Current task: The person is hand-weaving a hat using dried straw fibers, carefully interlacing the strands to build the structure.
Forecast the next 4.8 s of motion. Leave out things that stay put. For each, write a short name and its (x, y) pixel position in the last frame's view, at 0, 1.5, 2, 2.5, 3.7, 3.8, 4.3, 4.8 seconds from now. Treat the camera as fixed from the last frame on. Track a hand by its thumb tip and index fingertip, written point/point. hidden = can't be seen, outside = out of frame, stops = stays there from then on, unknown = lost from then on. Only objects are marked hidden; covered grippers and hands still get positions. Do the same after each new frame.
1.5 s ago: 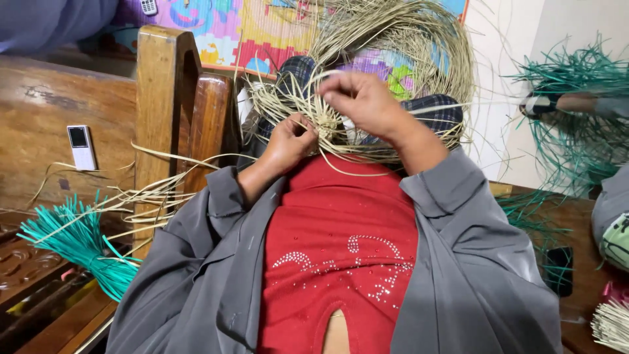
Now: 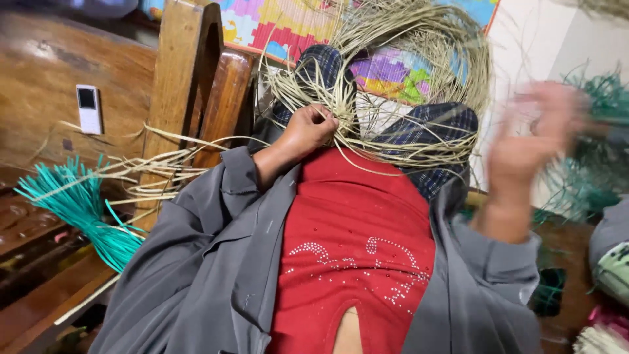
right hand: (495, 107)/(501, 102) (346, 145)/(355, 147) (345, 145)/(355, 146) (344, 141)/(359, 146) (350, 136)/(353, 139) (349, 136)/(353, 140) (349, 135)/(353, 141) (358, 115)/(353, 109)

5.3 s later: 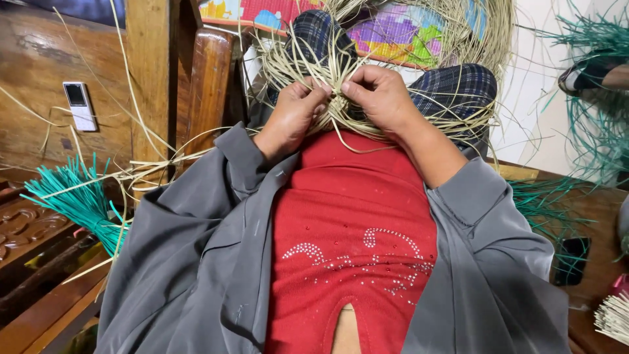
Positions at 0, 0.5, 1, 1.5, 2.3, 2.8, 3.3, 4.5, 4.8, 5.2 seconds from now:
left hand: (329, 88)/(325, 93) (331, 92)/(325, 95) (329, 96)/(324, 93) (329, 96)/(325, 96) (329, 96)/(324, 95) (328, 93)/(327, 92) (339, 100)/(333, 95) (330, 90)/(329, 91) (328, 90)/(326, 97) (333, 87)/(330, 91)
right hand: (341, 85)/(347, 87) (343, 85)/(349, 91) (338, 86)/(347, 90) (342, 85)/(349, 92) (340, 86)/(348, 91) (345, 111)/(346, 105) (343, 119)/(339, 117) (353, 110)/(349, 109) (347, 118)/(342, 112) (346, 121)/(336, 117)

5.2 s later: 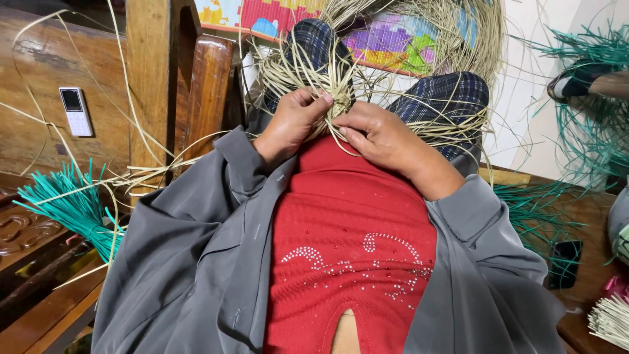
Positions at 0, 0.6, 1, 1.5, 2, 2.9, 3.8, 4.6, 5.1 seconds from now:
right hand: (343, 127)/(333, 124) (338, 98)/(333, 94) (341, 98)/(335, 96) (343, 97)/(337, 96) (344, 103)/(343, 100) (338, 93)/(343, 97) (346, 88)/(349, 98) (350, 83)/(351, 95) (349, 94)/(347, 89)

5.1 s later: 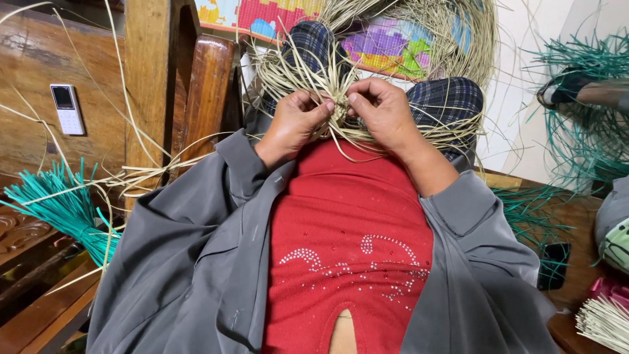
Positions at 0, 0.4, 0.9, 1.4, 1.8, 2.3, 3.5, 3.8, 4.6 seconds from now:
right hand: (348, 96)/(346, 91) (345, 94)/(346, 98) (338, 99)/(343, 97) (340, 99)/(342, 97) (342, 95)/(343, 94) (342, 95)/(338, 89) (349, 109)/(349, 105) (342, 93)/(348, 93) (337, 97)/(340, 95)

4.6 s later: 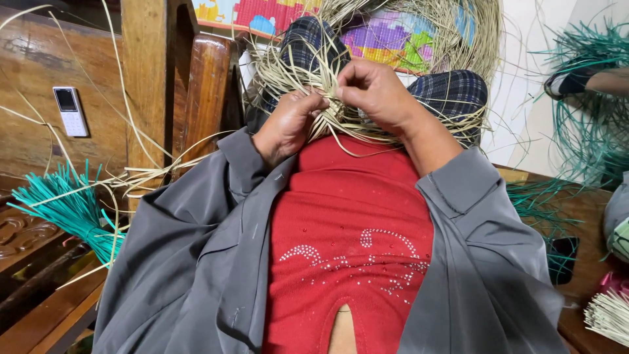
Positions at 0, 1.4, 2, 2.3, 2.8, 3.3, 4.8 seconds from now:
left hand: (327, 105)/(325, 100) (335, 100)/(332, 99) (332, 102)/(326, 96) (332, 101)/(327, 95) (342, 106)/(335, 104) (332, 106)/(331, 101) (334, 105)/(331, 96)
right hand: (336, 94)/(339, 91) (339, 123)/(338, 119) (461, 73)/(470, 75) (573, 62)/(574, 62) (371, 107)/(362, 101) (344, 101)/(336, 95) (338, 93)/(329, 88)

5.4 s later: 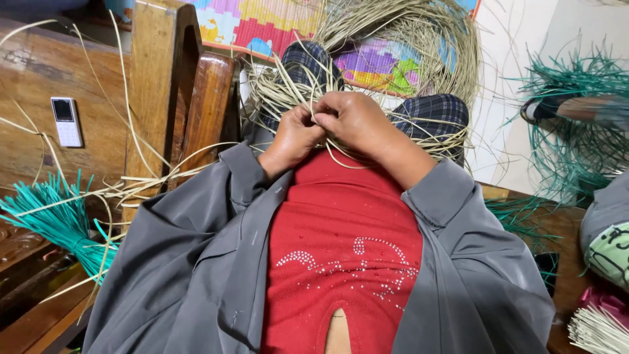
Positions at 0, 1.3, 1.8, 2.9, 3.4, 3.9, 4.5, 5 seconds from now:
right hand: (317, 118)/(317, 113) (337, 116)/(336, 114) (339, 122)/(336, 120) (344, 124)/(337, 120) (346, 126)/(339, 122) (343, 108)/(328, 101) (333, 114)/(334, 111) (336, 111)/(335, 108)

